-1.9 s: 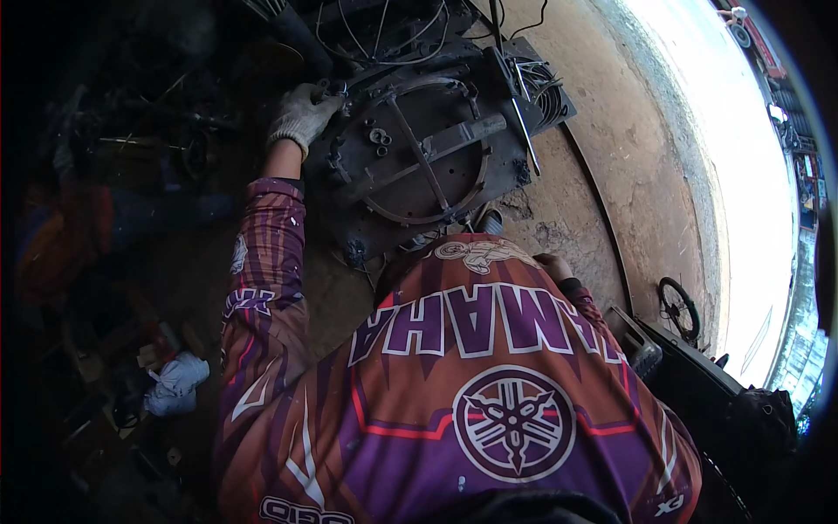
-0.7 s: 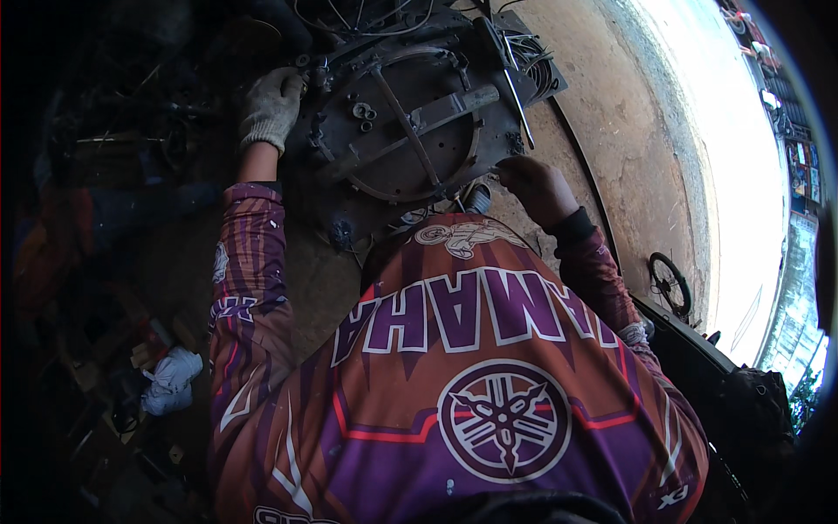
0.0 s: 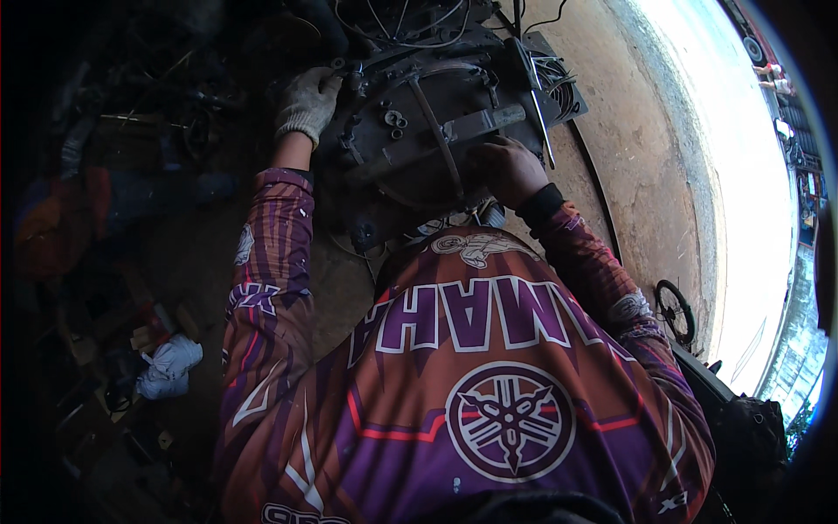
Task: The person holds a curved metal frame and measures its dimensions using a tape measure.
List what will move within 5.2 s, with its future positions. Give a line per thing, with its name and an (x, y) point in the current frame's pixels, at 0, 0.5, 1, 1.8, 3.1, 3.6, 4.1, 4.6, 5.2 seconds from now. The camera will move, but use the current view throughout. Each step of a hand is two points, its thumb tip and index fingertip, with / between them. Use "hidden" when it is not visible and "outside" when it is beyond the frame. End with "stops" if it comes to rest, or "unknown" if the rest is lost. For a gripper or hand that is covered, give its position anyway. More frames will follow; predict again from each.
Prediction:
curved metal rod frame: (402, 16) (402, 16) (402, 16) (402, 16) outside outside outside outside (402, 45)
left hand: (336, 78)/(327, 72) (333, 89)/(321, 74) (341, 138)/(328, 125) (333, 142)/(330, 134) outside outside (461, 12)/outside (402, 49)/outside (417, 95)/(298, 32)
right hand: (480, 168)/(470, 160) (473, 162)/(465, 147) (488, 170)/(480, 159) (463, 201)/(462, 173) (510, 212)/(513, 195) (529, 207)/(532, 195) (519, 204)/(520, 191) (521, 209)/(521, 195) (510, 205)/(511, 192)

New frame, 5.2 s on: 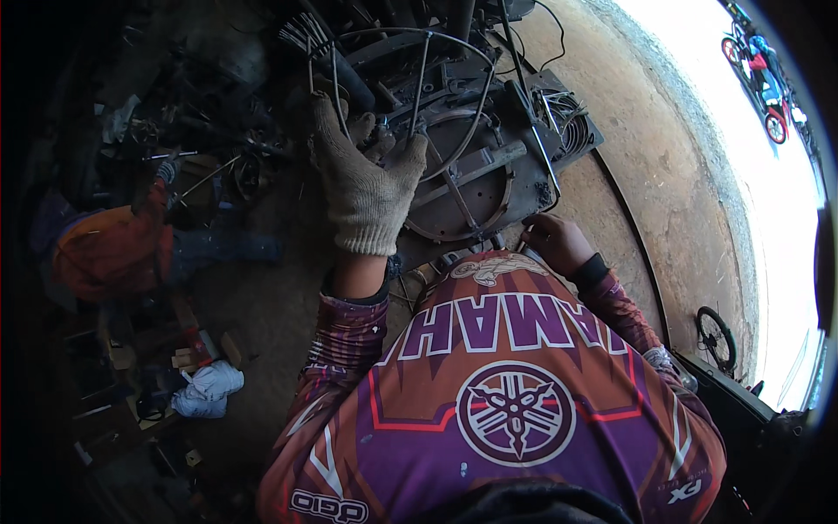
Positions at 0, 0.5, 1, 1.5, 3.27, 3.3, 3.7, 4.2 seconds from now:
curved metal rod frame: (409, 102) (427, 119) (434, 151) (439, 167) (435, 158) stops
tape measure with yellow blade: hidden hidden hidden hidden (489, 195) (488, 196) (490, 201) (511, 185)
left hand: (423, 142)/(328, 97) (438, 157)/(348, 110) (444, 181)/(366, 135) (437, 190)/(372, 144) (451, 199)/(457, 172) (461, 207)/(469, 179) (470, 202)/(474, 173) (392, 172)/(404, 172)
right hand: (526, 236)/(527, 224) (529, 242)/(530, 230) (529, 244)/(531, 233) (529, 246)/(531, 236) (479, 248)/(490, 156) (473, 249)/(483, 155) (481, 235)/(484, 160) (501, 215)/(484, 169)

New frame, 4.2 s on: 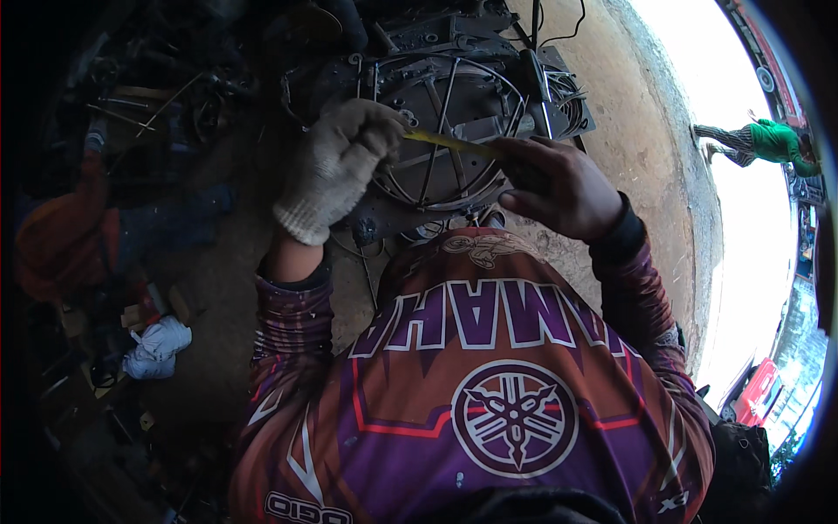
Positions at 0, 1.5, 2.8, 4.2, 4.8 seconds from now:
tape measure with yellow blade: (526, 170) (587, 124) (609, 155) (551, 146) (552, 157)
left hand: (385, 130)/(399, 131) (394, 89)/(402, 77) (399, 70)/(401, 52) (431, 78)/(425, 60) (454, 123)/(390, 66)
right hand: (509, 201)/(495, 144) (564, 140)/(558, 114) (596, 160)/(585, 139) (530, 152)/(526, 131) (541, 157)/(530, 136)

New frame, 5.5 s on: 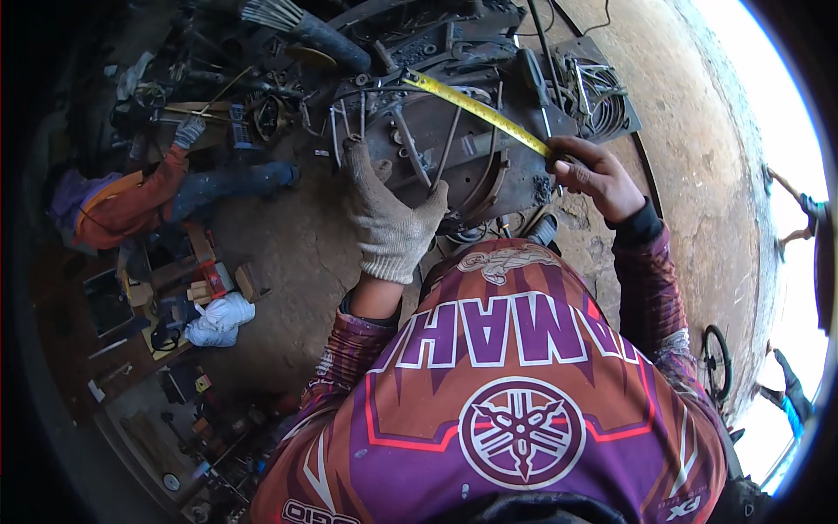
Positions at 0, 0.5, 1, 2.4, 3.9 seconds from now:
curved metal rod frame: (416, 138) (424, 137) (427, 144) (422, 147) (394, 142)
tape measure with yellow blade: (564, 164) (545, 155) (561, 152) (551, 155) (537, 115)
left hand: (442, 185)/(360, 134) (451, 191)/(383, 141) (452, 192)/(387, 140) (450, 189)/(385, 133) (418, 168)/(329, 124)
right hand: (556, 164)/(545, 148) (528, 162)/(524, 148) (537, 157)/(538, 143) (531, 160)/(531, 144) (507, 125)/(521, 108)

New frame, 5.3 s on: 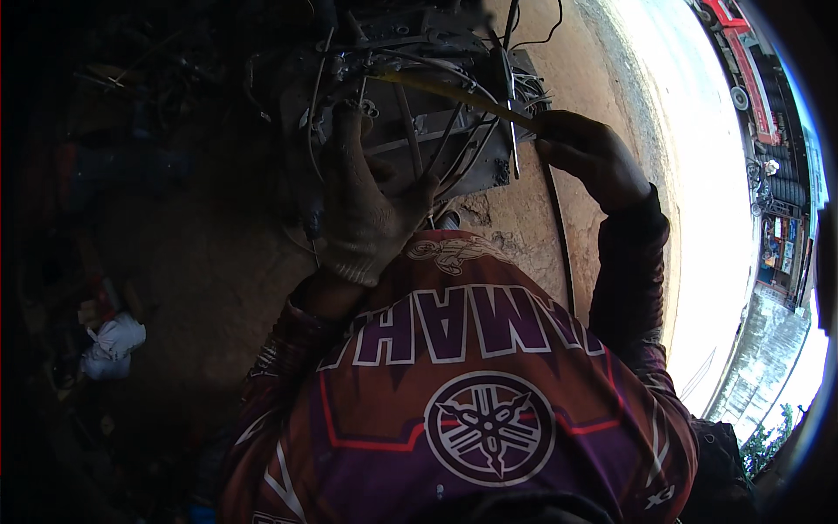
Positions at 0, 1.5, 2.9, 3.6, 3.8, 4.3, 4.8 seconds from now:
curved metal rod frame: (409, 115) (389, 122) (384, 126) (385, 127) (386, 127) (388, 126) (403, 111)
tape measure with yellow blade: (557, 134) (544, 153) (535, 142) (537, 144) (537, 145) (536, 144) (563, 150)
left hand: (433, 181)/(356, 103) (380, 164)/(292, 107) (362, 166)/(276, 108) (361, 166)/(276, 108) (360, 167)/(276, 109) (355, 160)/(278, 104) (409, 183)/(338, 106)
right hand: (540, 146)/(532, 123) (536, 163)/(522, 142) (524, 151)/(515, 128) (526, 153)/(516, 132) (526, 154)/(517, 132) (526, 152)/(516, 131) (557, 159)/(539, 132)

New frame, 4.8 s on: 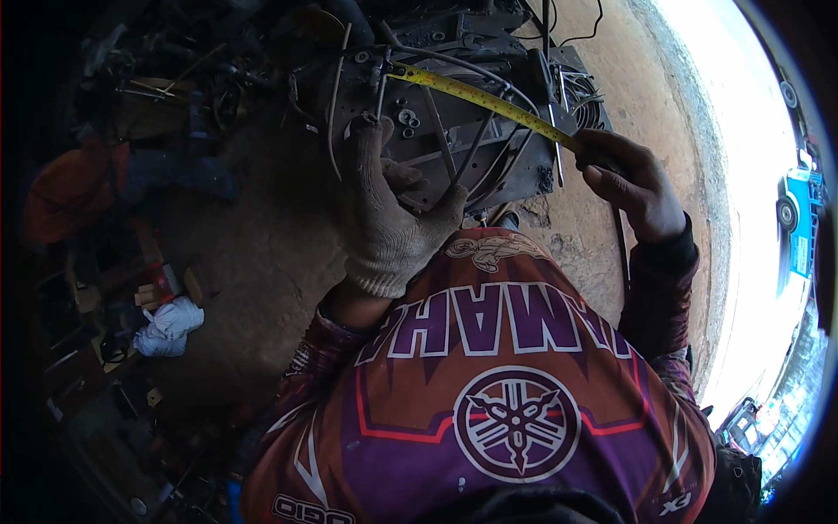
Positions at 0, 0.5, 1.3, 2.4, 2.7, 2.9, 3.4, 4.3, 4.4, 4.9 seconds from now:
curved metal rod frame: (432, 124) (446, 125) (445, 122) (444, 125) (444, 125) (442, 126) (444, 125) (443, 133) (441, 132) (441, 139)
tape measure with yellow blade: (597, 160) (602, 153) (598, 153) (594, 154) (592, 154) (591, 154) (592, 151) (595, 154) (581, 163) (539, 184)
left hand: (444, 194)/(366, 125) (460, 195)/(394, 119) (458, 194)/(388, 117) (466, 193)/(384, 119) (455, 194)/(386, 119) (453, 194)/(385, 120) (457, 190)/(392, 117) (443, 181)/(369, 115) (441, 180)/(365, 116) (433, 184)/(374, 120)

